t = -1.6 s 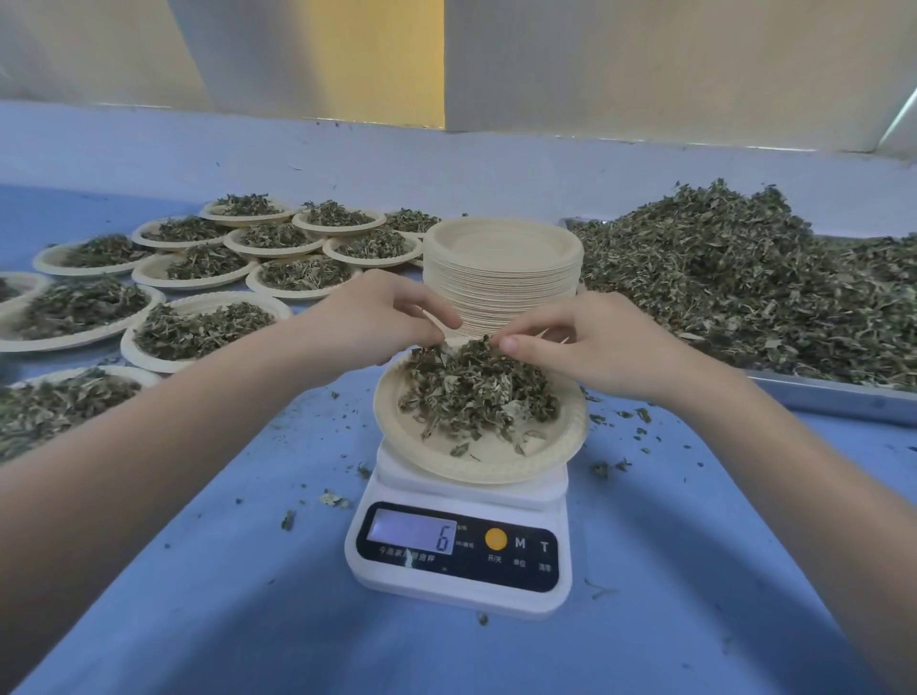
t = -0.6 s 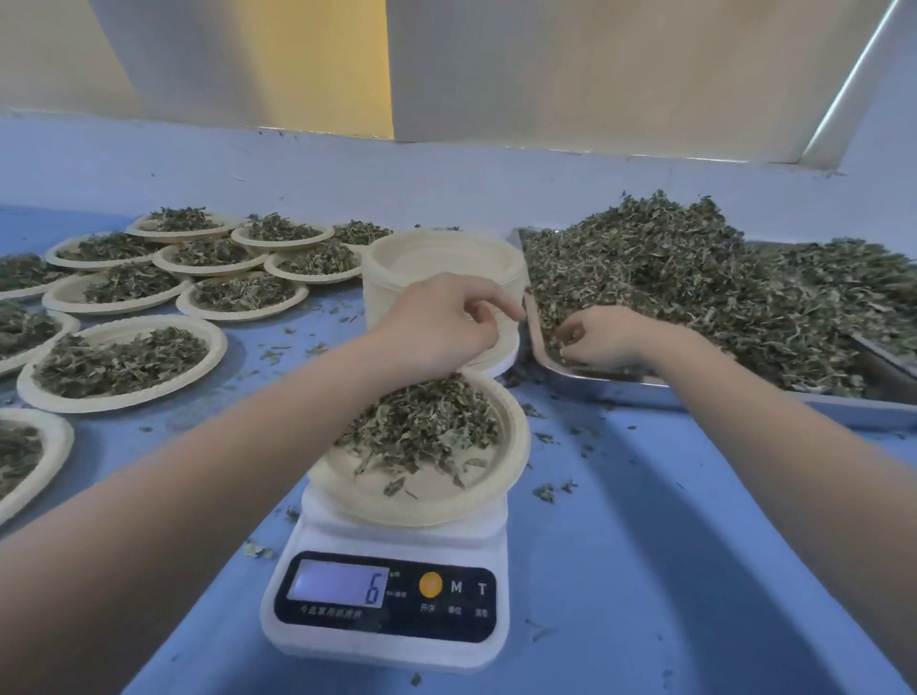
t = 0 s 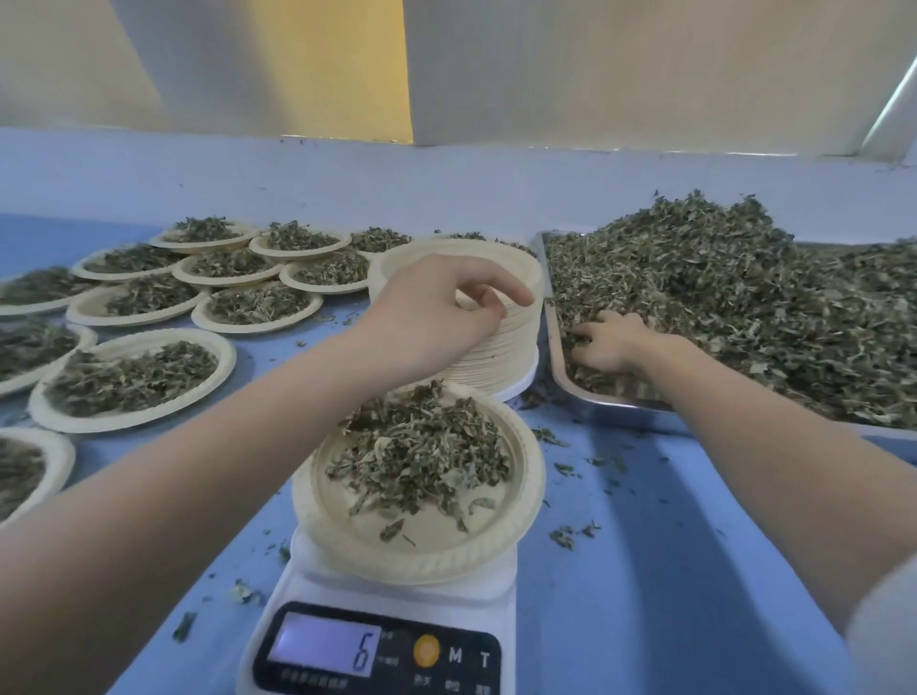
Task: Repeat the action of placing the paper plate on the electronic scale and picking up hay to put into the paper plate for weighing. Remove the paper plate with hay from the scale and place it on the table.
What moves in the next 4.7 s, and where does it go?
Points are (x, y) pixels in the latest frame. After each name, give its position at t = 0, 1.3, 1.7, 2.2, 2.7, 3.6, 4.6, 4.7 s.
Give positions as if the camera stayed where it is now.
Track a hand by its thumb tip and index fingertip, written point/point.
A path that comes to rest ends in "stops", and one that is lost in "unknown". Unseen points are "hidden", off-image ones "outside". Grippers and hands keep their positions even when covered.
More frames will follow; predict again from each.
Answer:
paper plate with hay: (418, 476) (418, 476) (418, 476) (418, 476) (418, 476) (214, 353) outside outside
pinch of dried hay: (579, 341) (499, 347) hidden hidden hidden hidden hidden hidden
left hand: (502, 305)/(544, 304) (400, 320)/(435, 304) (307, 356)/(334, 333) (295, 400)/(309, 389) (295, 401)/(316, 403) (89, 336)/(115, 356) outside outside
right hand: (568, 352)/(574, 327) (496, 371)/(479, 333) (459, 352)/(445, 329) (457, 379)/(445, 359) (466, 400)/(455, 367) (336, 362)/(316, 339) (76, 293)/(84, 299) (76, 300)/(84, 305)

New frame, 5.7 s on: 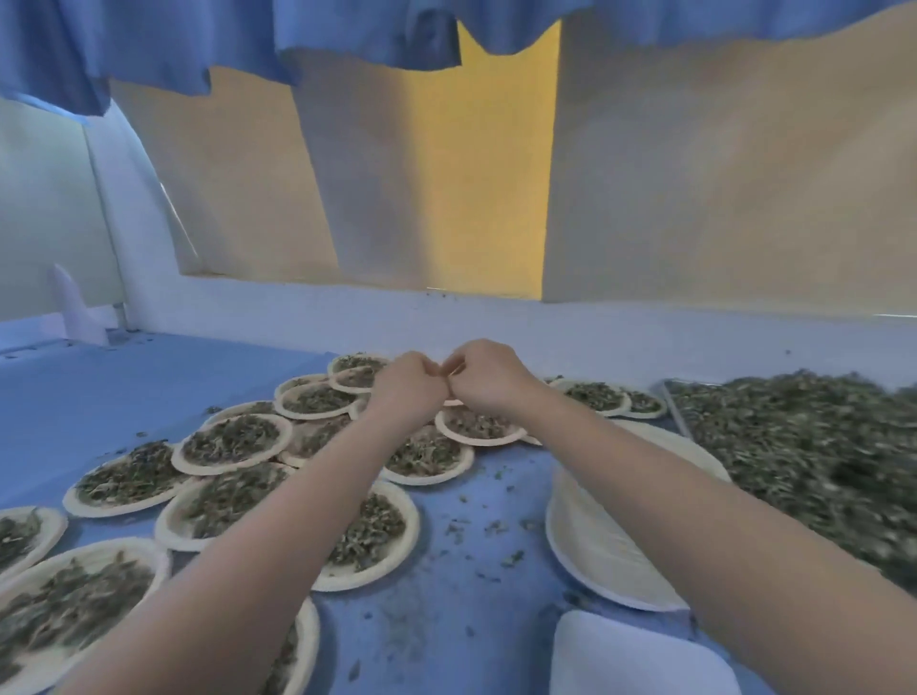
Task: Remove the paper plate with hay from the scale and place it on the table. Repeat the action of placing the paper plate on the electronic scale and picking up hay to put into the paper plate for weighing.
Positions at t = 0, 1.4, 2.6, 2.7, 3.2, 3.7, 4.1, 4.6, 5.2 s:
paper plate: (652, 459) (690, 451) outside outside outside stops
handful of dried hay: hidden hidden hidden hidden hidden hidden (842, 521) (852, 470) outside
left hand: (434, 377)/(442, 379) (587, 410)/(602, 395) (549, 620)/(545, 618) (549, 619)/(545, 621) (579, 641)/(529, 577) (894, 628)/(850, 527) (802, 555)/(755, 465) (797, 495)/(794, 438) (850, 504)/(869, 475)
right hand: (453, 381)/(445, 386) (780, 439)/(761, 406) (784, 650)/(739, 629) (808, 673)/(736, 615) outside/(742, 596) (890, 614)/(853, 531) (831, 556)/(843, 486) (822, 476)/(827, 457) (860, 479)/(854, 435)

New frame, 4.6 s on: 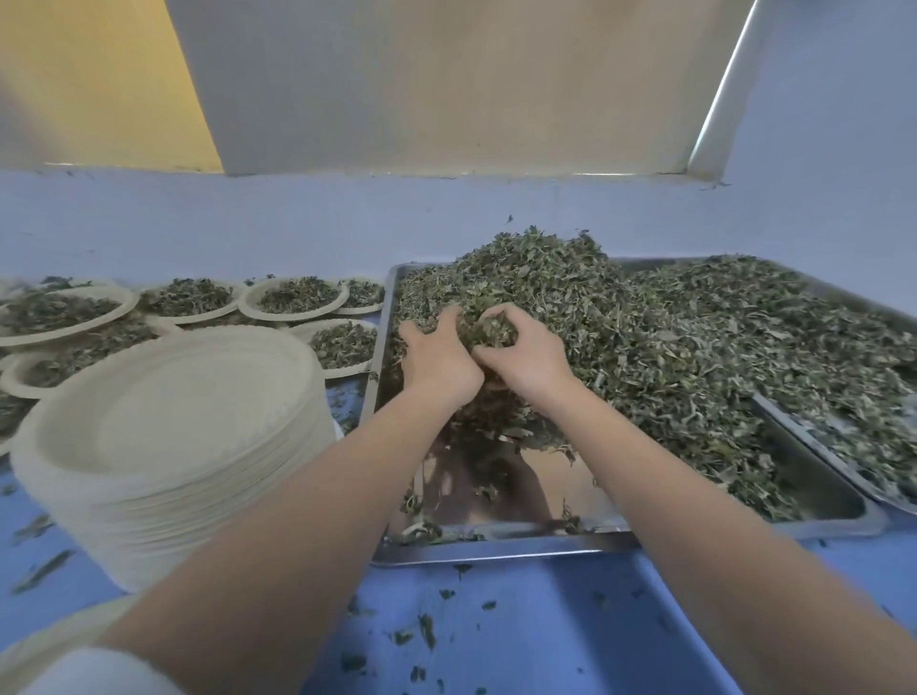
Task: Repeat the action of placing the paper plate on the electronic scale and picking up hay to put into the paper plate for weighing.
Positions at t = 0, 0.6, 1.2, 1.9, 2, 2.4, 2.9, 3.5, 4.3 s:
paper plate: (57, 638) (57, 638) (57, 638) (57, 638) (57, 638) (57, 638) (190, 677) outside outside
handful of dried hay: (484, 334) (442, 339) outside outside outside outside outside outside outside
left hand: (453, 371)/(457, 308) (409, 387)/(443, 342) outside outside outside outside outside outside outside
right hand: (473, 345)/(476, 324) (423, 350)/(452, 292) outside outside outside outside/(34, 647) outside/(275, 673) outside outside

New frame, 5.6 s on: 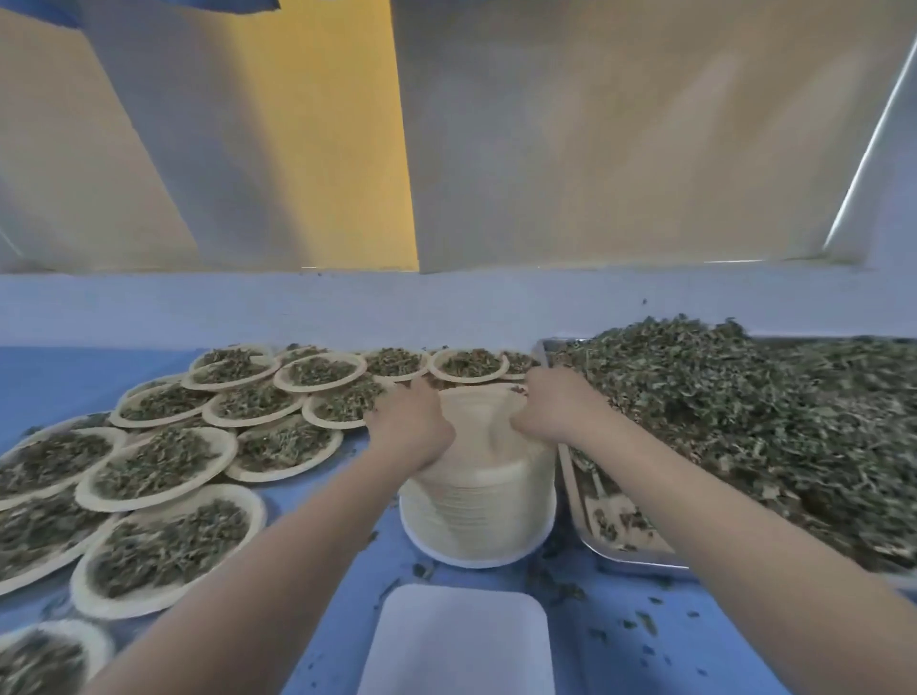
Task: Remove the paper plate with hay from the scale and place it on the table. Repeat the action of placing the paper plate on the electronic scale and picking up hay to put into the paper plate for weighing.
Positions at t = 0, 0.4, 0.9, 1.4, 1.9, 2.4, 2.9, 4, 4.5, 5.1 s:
paper plate: (479, 428) (477, 410) (447, 514) (465, 657) (473, 670) stops
handful of dried hay: hidden hidden hidden hidden hidden hidden hidden (708, 479) (684, 416) (657, 441)
left hand: (429, 422)/(418, 405) (405, 390)/(411, 387) (344, 481)/(353, 490) (393, 593)/(358, 561) (334, 609)/(331, 594) (336, 619)/(327, 580) (642, 492)/(641, 446) (702, 523)/(694, 464) (677, 482)/(657, 392) (641, 535)/(678, 469)
right hand: (523, 418)/(533, 419) (549, 393)/(545, 403) (545, 469)/(549, 461) (526, 601)/(542, 598) (572, 612)/(541, 566) (568, 675)/(578, 523) (635, 524)/(654, 439) (699, 519)/(689, 470) (679, 442)/(687, 383) (633, 491)/(623, 439)

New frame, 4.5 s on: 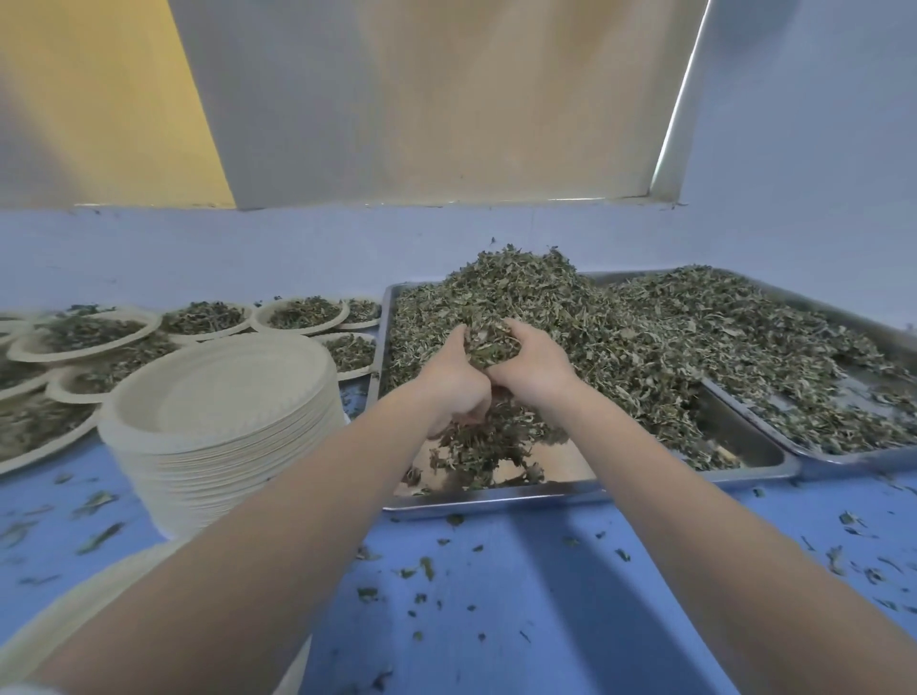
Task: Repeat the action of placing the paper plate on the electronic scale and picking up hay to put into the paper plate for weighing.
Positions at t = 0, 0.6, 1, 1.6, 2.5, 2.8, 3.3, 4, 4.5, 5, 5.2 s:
handful of dried hay: (489, 344) (404, 357) (171, 570) (151, 679) (174, 675) stops
small clump of dried hay: hidden hidden hidden hidden hidden (106, 595) (95, 576) (92, 575) (60, 631) (118, 572) (150, 543)
left hand: (475, 414)/(466, 322) (377, 478)/(427, 396) outside/(139, 532) outside/(66, 506) (63, 614)/(43, 484) outside outside outside outside outside outside
right hand: (485, 372)/(498, 311) (376, 428)/(365, 368) outside/(110, 577) (50, 680)/(77, 564) outside/(96, 567) (21, 628)/(94, 553) (17, 578)/(89, 543) (2, 590)/(74, 537) outside/(53, 523) (47, 455)/(118, 515) (78, 424)/(181, 485)

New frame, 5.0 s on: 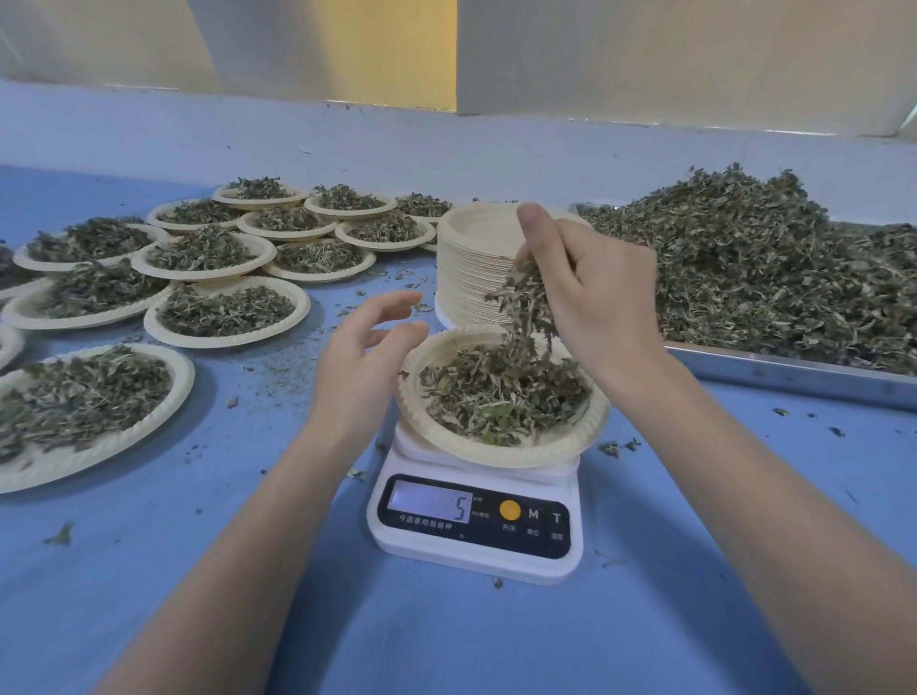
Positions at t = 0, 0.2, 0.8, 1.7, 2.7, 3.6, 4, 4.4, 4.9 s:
paper plate: (503, 394) (503, 394) (503, 394) (503, 394) (503, 394) (503, 394) (503, 394) (503, 394) (474, 384)
handful of dried hay: (504, 393) (504, 393) (504, 393) (504, 393) (504, 393) (504, 393) (504, 393) (504, 393) (474, 379)
small clump of dried hay: (527, 301) (539, 292) (517, 292) (512, 283) (482, 303) (661, 223) (685, 291) hidden hidden
left hand: (420, 320)/(430, 292) (420, 319)/(429, 290) (424, 321)/(427, 294) (422, 322)/(429, 294) (424, 321)/(425, 293) (666, 229)/(671, 208) (670, 280)/(673, 273) (548, 317)/(560, 296) (419, 325)/(395, 300)
right hand: (530, 206)/(518, 272) (549, 190)/(547, 266) (512, 214)/(520, 253) (489, 261)/(494, 263) (485, 305)/(477, 268) (666, 230)/(667, 206) (647, 318)/(646, 282) (584, 359)/(554, 310) (526, 333)/(534, 314)

